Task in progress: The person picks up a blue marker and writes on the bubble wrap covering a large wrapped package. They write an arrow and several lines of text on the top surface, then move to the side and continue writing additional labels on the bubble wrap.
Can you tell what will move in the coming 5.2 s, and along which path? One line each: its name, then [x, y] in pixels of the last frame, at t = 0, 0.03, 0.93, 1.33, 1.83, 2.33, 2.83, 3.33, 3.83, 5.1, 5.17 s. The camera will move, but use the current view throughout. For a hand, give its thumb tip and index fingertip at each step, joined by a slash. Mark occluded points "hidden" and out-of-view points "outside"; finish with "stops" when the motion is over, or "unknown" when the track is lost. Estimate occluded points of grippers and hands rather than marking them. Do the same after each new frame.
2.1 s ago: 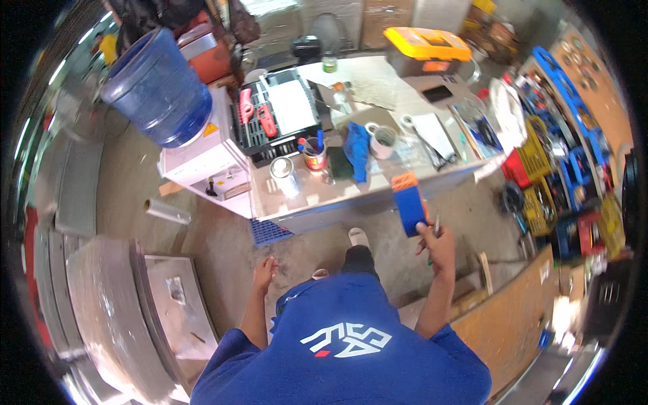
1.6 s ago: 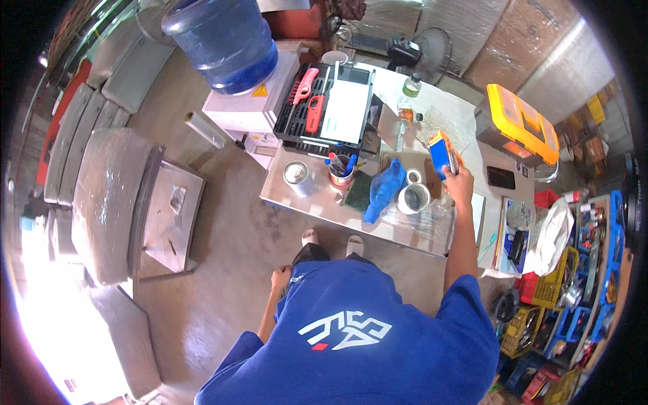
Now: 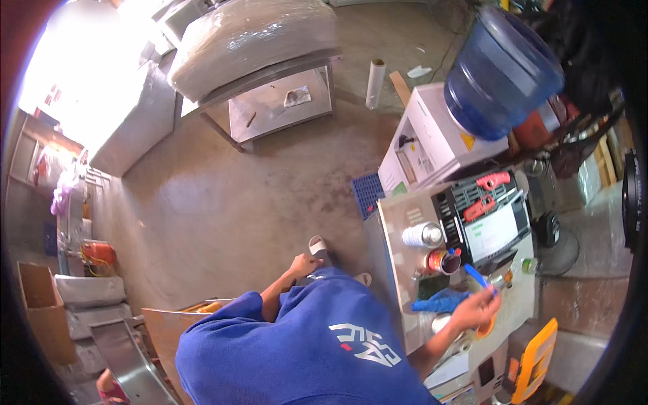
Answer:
blue marker: [479, 278] [482, 283] [260, 121] [196, 105] [160, 112] [138, 104] [142, 93] [169, 57] [188, 21] outside outside
left hand: [321, 260]/[318, 262] [322, 260]/[318, 263] [230, 182]/[235, 184] [201, 122]/[209, 121] [163, 123]/[164, 122] [142, 115]/[144, 114] [141, 98]/[142, 97] [164, 62]/[166, 61] [190, 33]/[193, 33] outside outside
right hand: [490, 287]/[490, 287] [499, 293]/[499, 293] [268, 116]/[265, 125] [193, 109]/[200, 114] [159, 118]/[165, 122] [138, 101]/[144, 104] [129, 41]/[133, 39] [132, 16]/[135, 13] [183, 12]/[187, 15] outside outside

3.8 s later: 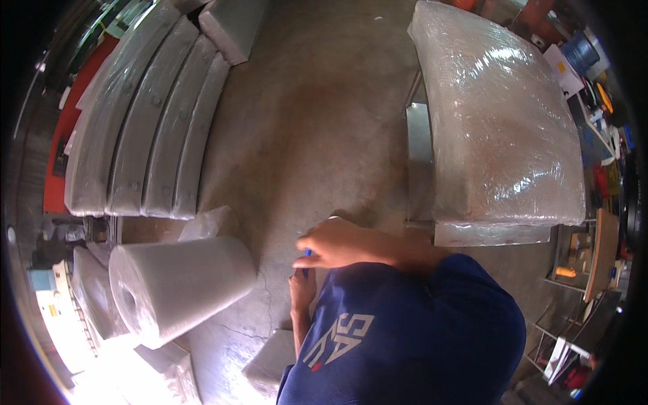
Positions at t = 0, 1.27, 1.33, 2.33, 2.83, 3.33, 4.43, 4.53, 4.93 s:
blue marker: [306, 261] [324, 84] [351, 88] [405, 42] [393, 6] [388, 27] [380, 69] [374, 83] [370, 110]
left hand: [311, 268]/[304, 263] [303, 87]/[331, 76] [309, 76]/[330, 68] outside/[422, 2] outside/[421, 6] [390, 8]/[408, 22] [394, 45]/[399, 59] [387, 60]/[393, 72] [371, 85]/[393, 94]
right hand: [298, 268]/[314, 253] [320, 72]/[317, 85] [346, 74]/[343, 85] [404, 35]/[400, 39] [397, 8]/[389, 19] [385, 26]/[389, 33] [383, 63]/[386, 66] [372, 76]/[377, 78] [367, 98]/[375, 104]

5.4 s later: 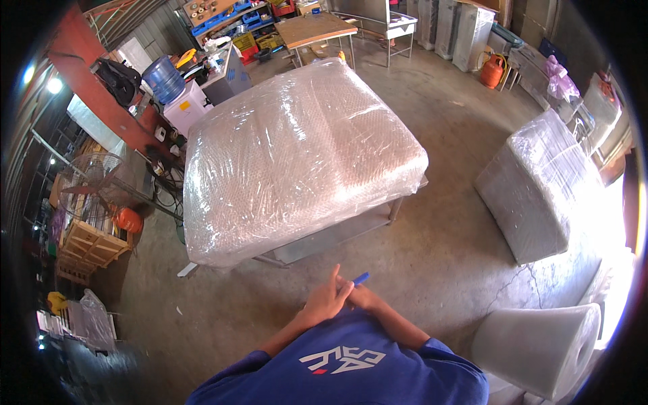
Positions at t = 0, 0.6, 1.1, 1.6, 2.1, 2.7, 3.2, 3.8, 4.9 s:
blue marker: [359, 279] [358, 284] [357, 287] [364, 294] [427, 275] [413, 306] [435, 295] [422, 307] [412, 365]
left hand: [351, 286]/[334, 267] [350, 289]/[333, 274] [347, 292]/[331, 281] [354, 304]/[343, 287] [319, 220]/[301, 178] [317, 210]/[302, 176] [313, 209]/[302, 179] [384, 226]/[402, 204] [379, 201]/[400, 191]
right hand: [339, 284]/[334, 284] [339, 290]/[334, 286] [339, 295]/[335, 291] [347, 302]/[347, 310] [422, 270]/[420, 282] [409, 300]/[408, 312] [433, 287]/[429, 299] [423, 300]/[417, 310] [414, 359]/[407, 365]

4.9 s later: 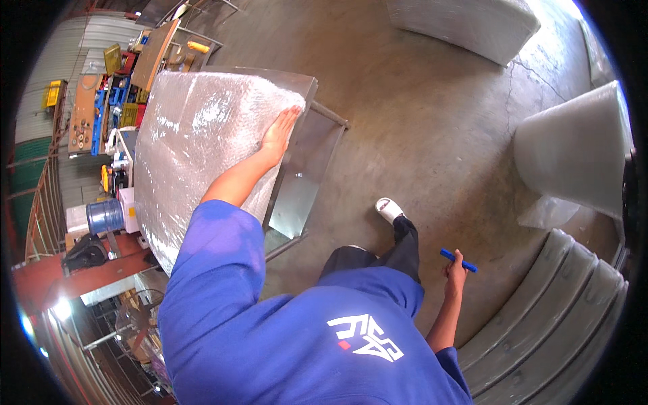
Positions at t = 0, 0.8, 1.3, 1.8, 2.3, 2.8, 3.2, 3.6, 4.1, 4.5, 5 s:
blue marker: [459, 260] [461, 232] [460, 235] [466, 215] [383, 182] [309, 269] [304, 294] [299, 321] [304, 322] [300, 303] [289, 297]
left hand: [288, 141]/[296, 113] [267, 181]/[265, 154] [275, 183]/[267, 162] [303, 219]/[289, 212] [340, 262]/[346, 263] [302, 282]/[316, 282] [299, 304]/[313, 303] [298, 328]/[310, 323] [303, 328]/[314, 323] [300, 309]/[306, 308] [292, 302]/[300, 300]
right hand: [457, 252]/[454, 264] [459, 222]/[456, 236] [456, 225]/[454, 239] [461, 205]/[460, 220] [373, 185]/[384, 195] [306, 266]/[324, 280] [274, 186]/[271, 203] [254, 206]/[262, 209] [250, 216]/[259, 209] [317, 256]/[325, 257] [289, 207]/[293, 210]

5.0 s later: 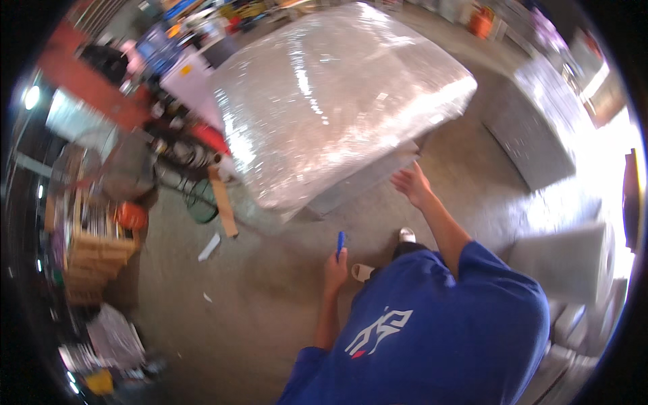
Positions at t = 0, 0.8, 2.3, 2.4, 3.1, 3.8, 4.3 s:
blue marker: [339, 245] [373, 227] [234, 207] [227, 198] [241, 182] [255, 194] [389, 194]
left hand: [345, 250]/[344, 256] [377, 235]/[376, 238] [250, 192]/[234, 192] [242, 184]/[222, 186] [255, 178]/[241, 181] [265, 187]/[252, 184] [373, 187]/[383, 191]
right hand: [411, 163]/[397, 172] [397, 143]/[374, 154] [405, 109]/[419, 84] unknown

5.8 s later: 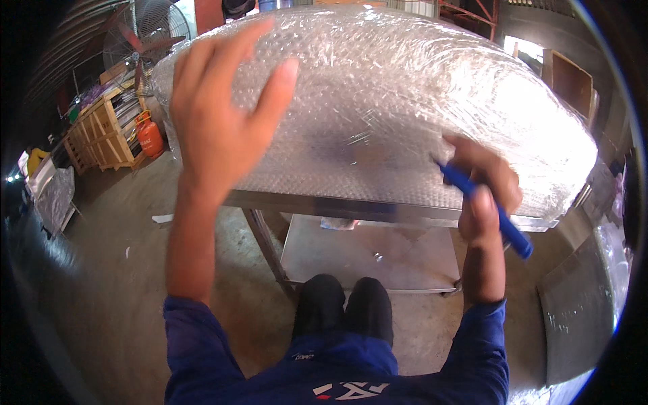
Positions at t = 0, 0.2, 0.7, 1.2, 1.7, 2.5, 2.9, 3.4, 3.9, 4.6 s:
blue marker: [483, 207] [455, 98] [421, 117] [416, 125] [406, 131] [418, 144] [414, 158] [495, 158] [485, 163] [492, 170]
left hand: [284, 85]/[268, 41] [320, 28]/outside [323, 48]/[304, 11] [337, 49]/[301, 16] [336, 50]/[299, 14] [326, 47]/[292, 15] [332, 48]/[292, 21] [317, 47]/[301, 12] [297, 35]/outside [274, 53]/[248, 24]
right hand: [477, 194]/[445, 154] [412, 80]/[426, 61] [380, 98]/[387, 73] [382, 107]/[381, 86] [373, 120]/[369, 100] [390, 119]/[405, 101] [383, 138]/[398, 119] [480, 149]/[502, 121] [469, 161]/[489, 123] [478, 172]/[493, 131]

